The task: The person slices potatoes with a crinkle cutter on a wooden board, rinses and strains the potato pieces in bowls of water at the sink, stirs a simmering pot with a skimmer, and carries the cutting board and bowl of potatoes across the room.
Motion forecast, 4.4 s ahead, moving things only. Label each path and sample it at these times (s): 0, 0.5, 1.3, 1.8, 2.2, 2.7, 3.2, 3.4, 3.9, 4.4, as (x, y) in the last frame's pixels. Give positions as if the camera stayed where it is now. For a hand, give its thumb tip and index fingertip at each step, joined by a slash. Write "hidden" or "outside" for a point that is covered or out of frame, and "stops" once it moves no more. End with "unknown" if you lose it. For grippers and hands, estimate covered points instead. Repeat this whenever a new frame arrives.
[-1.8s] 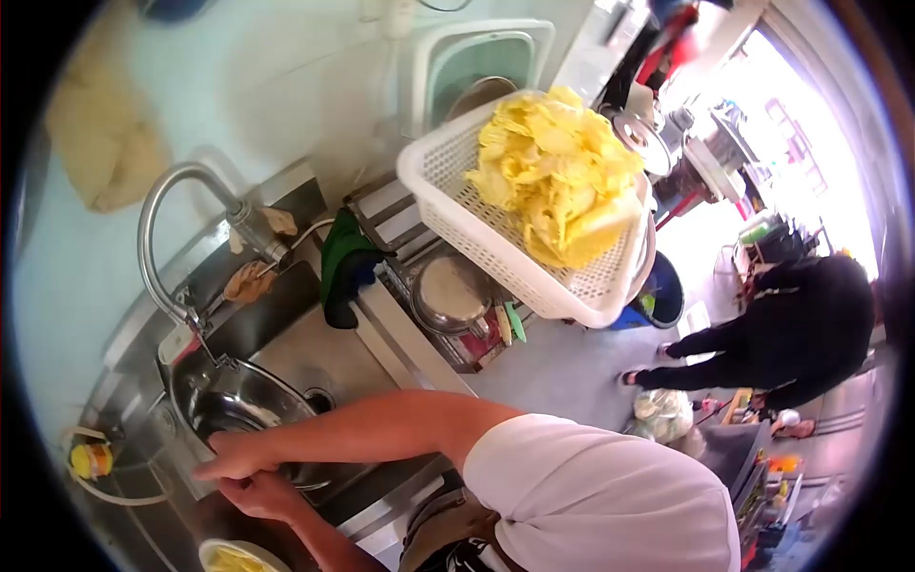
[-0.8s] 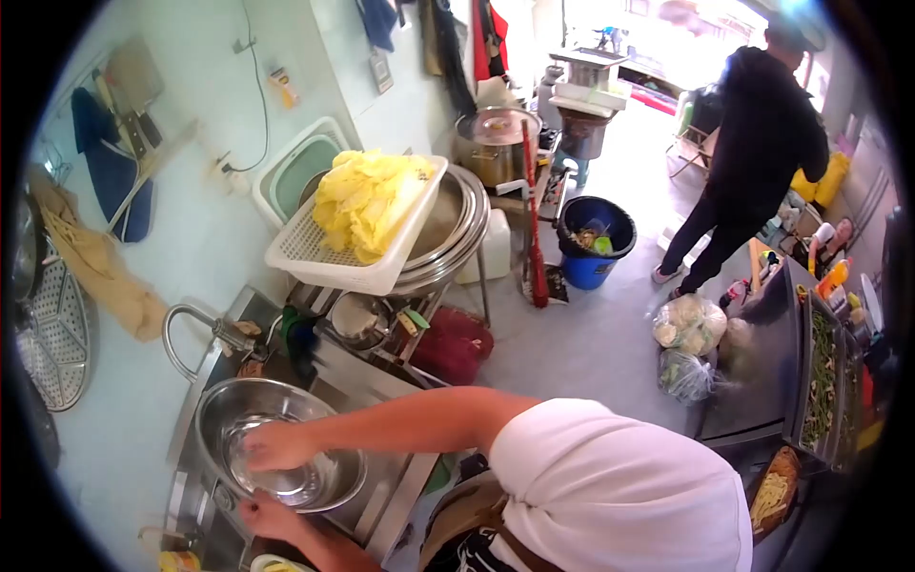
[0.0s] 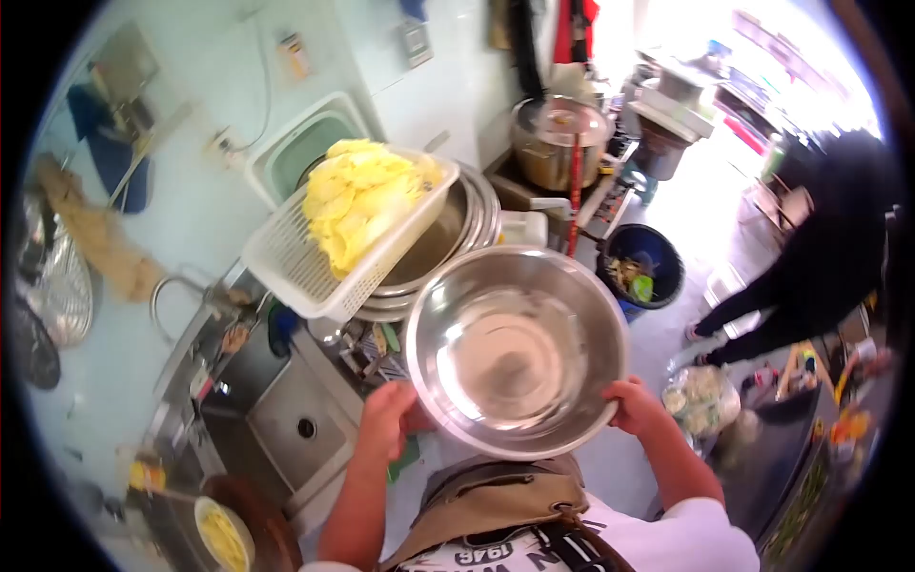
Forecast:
stainless steel basin: (516, 352) (584, 273) (564, 275) (560, 219) (539, 194) (507, 181) (490, 151) (490, 134) (454, 142) (441, 144)
white plastic basket of cabbage leaves: (352, 229) (349, 227) (328, 280) (314, 316) (312, 383) (323, 468) (336, 447) (337, 435) (330, 428) (357, 437)
left hand: (403, 391)/(408, 384) (293, 280)/(301, 279) (276, 357)/(280, 342) (281, 412)/(280, 389) (306, 499)/(300, 471) (381, 554)/(365, 542) (411, 498)/(396, 495) (410, 475)/(400, 477) (408, 465)/(399, 477) (424, 493)/(408, 503)
right hand: (603, 391)/(598, 387) (647, 328)/(649, 329) (621, 339)/(623, 341) (630, 279)/(636, 273) (610, 239)/(610, 239) (585, 208)/(584, 206) (565, 175)/(563, 170) (569, 158)/(566, 153) (526, 144)/(522, 143) (510, 140)/(510, 140)

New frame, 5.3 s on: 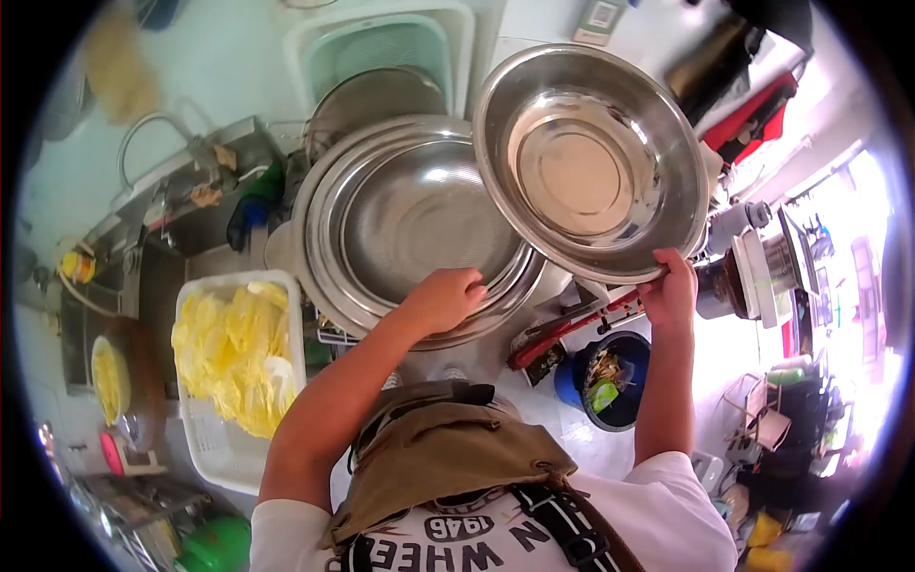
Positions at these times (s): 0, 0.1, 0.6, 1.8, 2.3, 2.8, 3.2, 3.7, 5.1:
stainless steel basin: (590, 162) (610, 172) (625, 165) (475, 262) hidden hidden hidden hidden hidden
white plastic basket of cabbage leaves: (240, 375) (240, 375) (240, 375) (240, 375) (240, 375) (251, 385) (238, 388) (265, 299) (356, 260)
perforated steel colander: (429, 222) (429, 224) (432, 213) (394, 184) (435, 201) (470, 215) (470, 215) (470, 215) hidden
left hand: (482, 293)/(473, 281) (484, 287)/(474, 286) (475, 222)/(458, 227) (447, 272)/(435, 263) (473, 290)/(470, 279) (216, 461)/(196, 474) (233, 483)/(225, 465) (174, 422)/(168, 396) (256, 474)/(265, 481)
right hand: (660, 248)/(660, 250) (680, 256)/(676, 259) (695, 253)/(691, 255) (508, 242)/(515, 266) (538, 241)/(533, 260) (307, 369)/(314, 370) (274, 341)/(278, 332) (380, 225)/(370, 207) (435, 363)/(433, 358)

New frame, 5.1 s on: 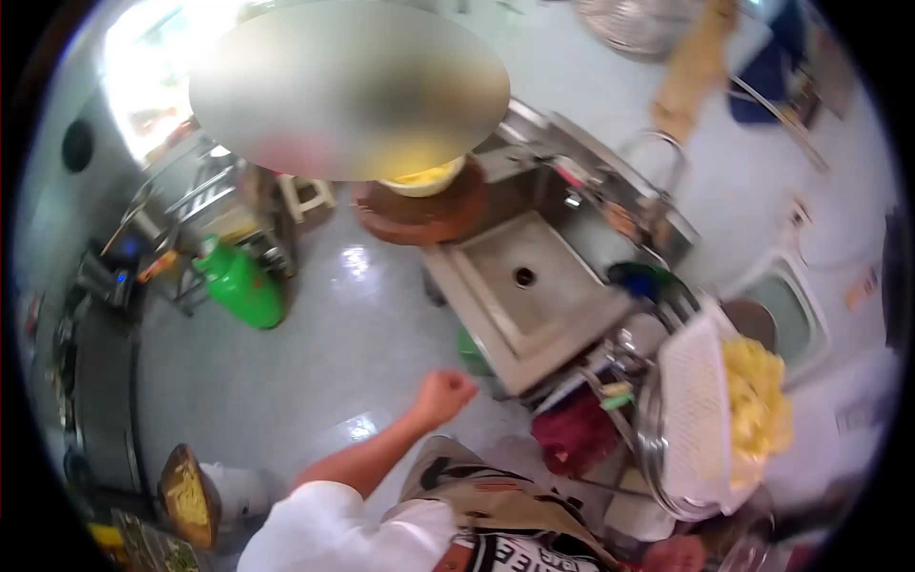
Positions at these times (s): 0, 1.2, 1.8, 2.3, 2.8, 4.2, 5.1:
wooden-handled mesh skimmer: hidden (127, 224) (127, 224) (127, 224) (127, 218) (123, 201) (125, 200)
left hand: (476, 388)/(467, 397) (256, 390)/(268, 401) (188, 356)/(193, 357) (145, 337)/(149, 339) (137, 350)/(139, 350) (137, 345)/(136, 346) (128, 336)/(129, 340)
right hand: (678, 492)/(671, 488) (328, 293)/(336, 290) (240, 294)/(246, 296) (143, 280)/(151, 284) (107, 235)/(111, 240) (112, 202)/(113, 204) (116, 213)/(120, 213)

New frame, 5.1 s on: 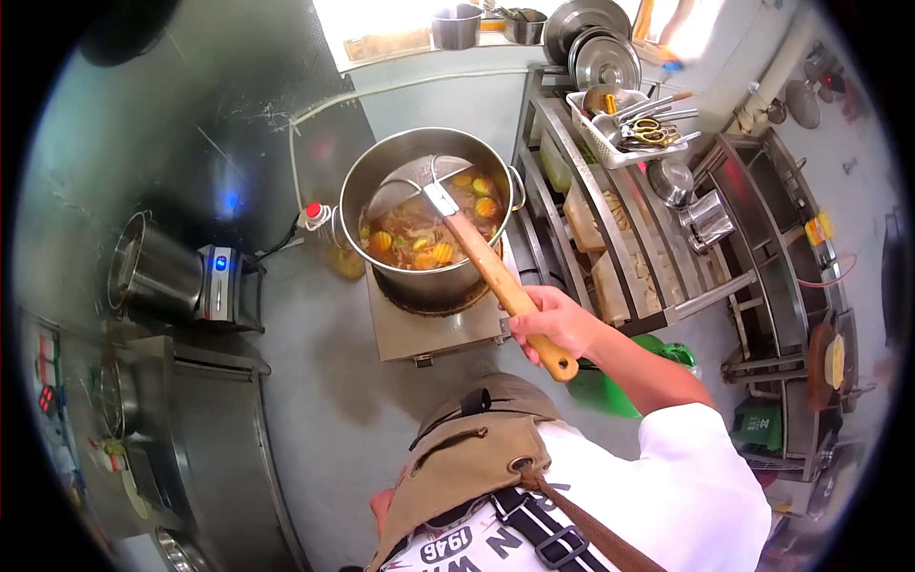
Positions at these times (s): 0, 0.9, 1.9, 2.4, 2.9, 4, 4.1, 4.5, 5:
wooden-handled mesh skimmer: (453, 217) (440, 257) (485, 258) (513, 259) hidden hidden hidden hidden hidden
left hand: (394, 496)/(396, 500) (409, 463)/(410, 467) (428, 457)/(430, 460) (448, 442)/(448, 444) (509, 479)/(507, 482) (768, 374)/(764, 377) (786, 375)/(782, 379) (806, 376)/(796, 378) (821, 366)/(815, 370)
right hand: (515, 327)/(510, 315) (564, 349)/(545, 316) (598, 311)/(588, 304) (575, 497)/(560, 496) (636, 497)/(626, 496) (797, 421)/(791, 422) (808, 413)/(802, 413) (837, 384)/(832, 383) (849, 392)/(846, 389)

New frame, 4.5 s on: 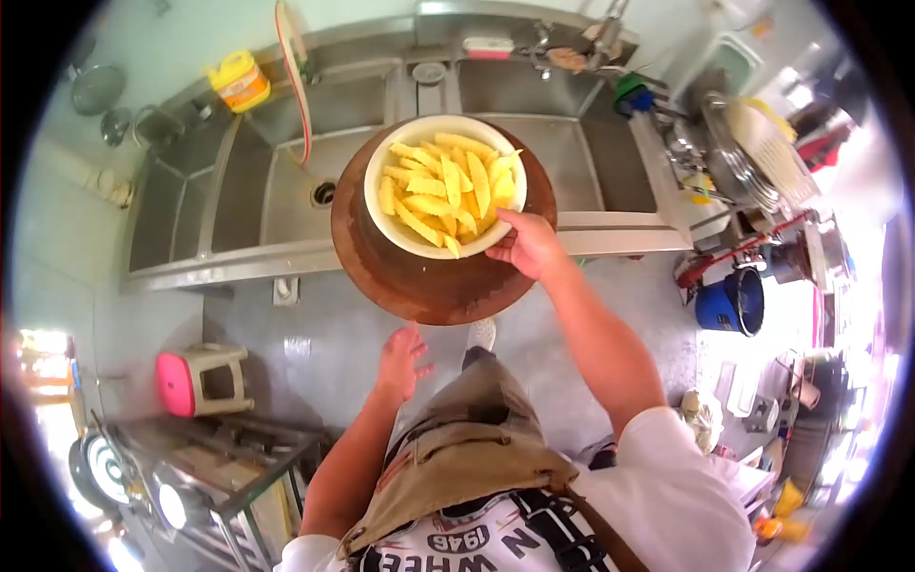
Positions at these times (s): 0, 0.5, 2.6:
white bowl of crinkle-cut potatoes: (445, 186) (500, 124) (572, 120)
left hand: (413, 336)/(415, 334) (406, 293)/(416, 291) (395, 263)/(400, 283)
right hand: (502, 215)/(493, 218) (564, 151)/(550, 149) (617, 164)/(608, 153)

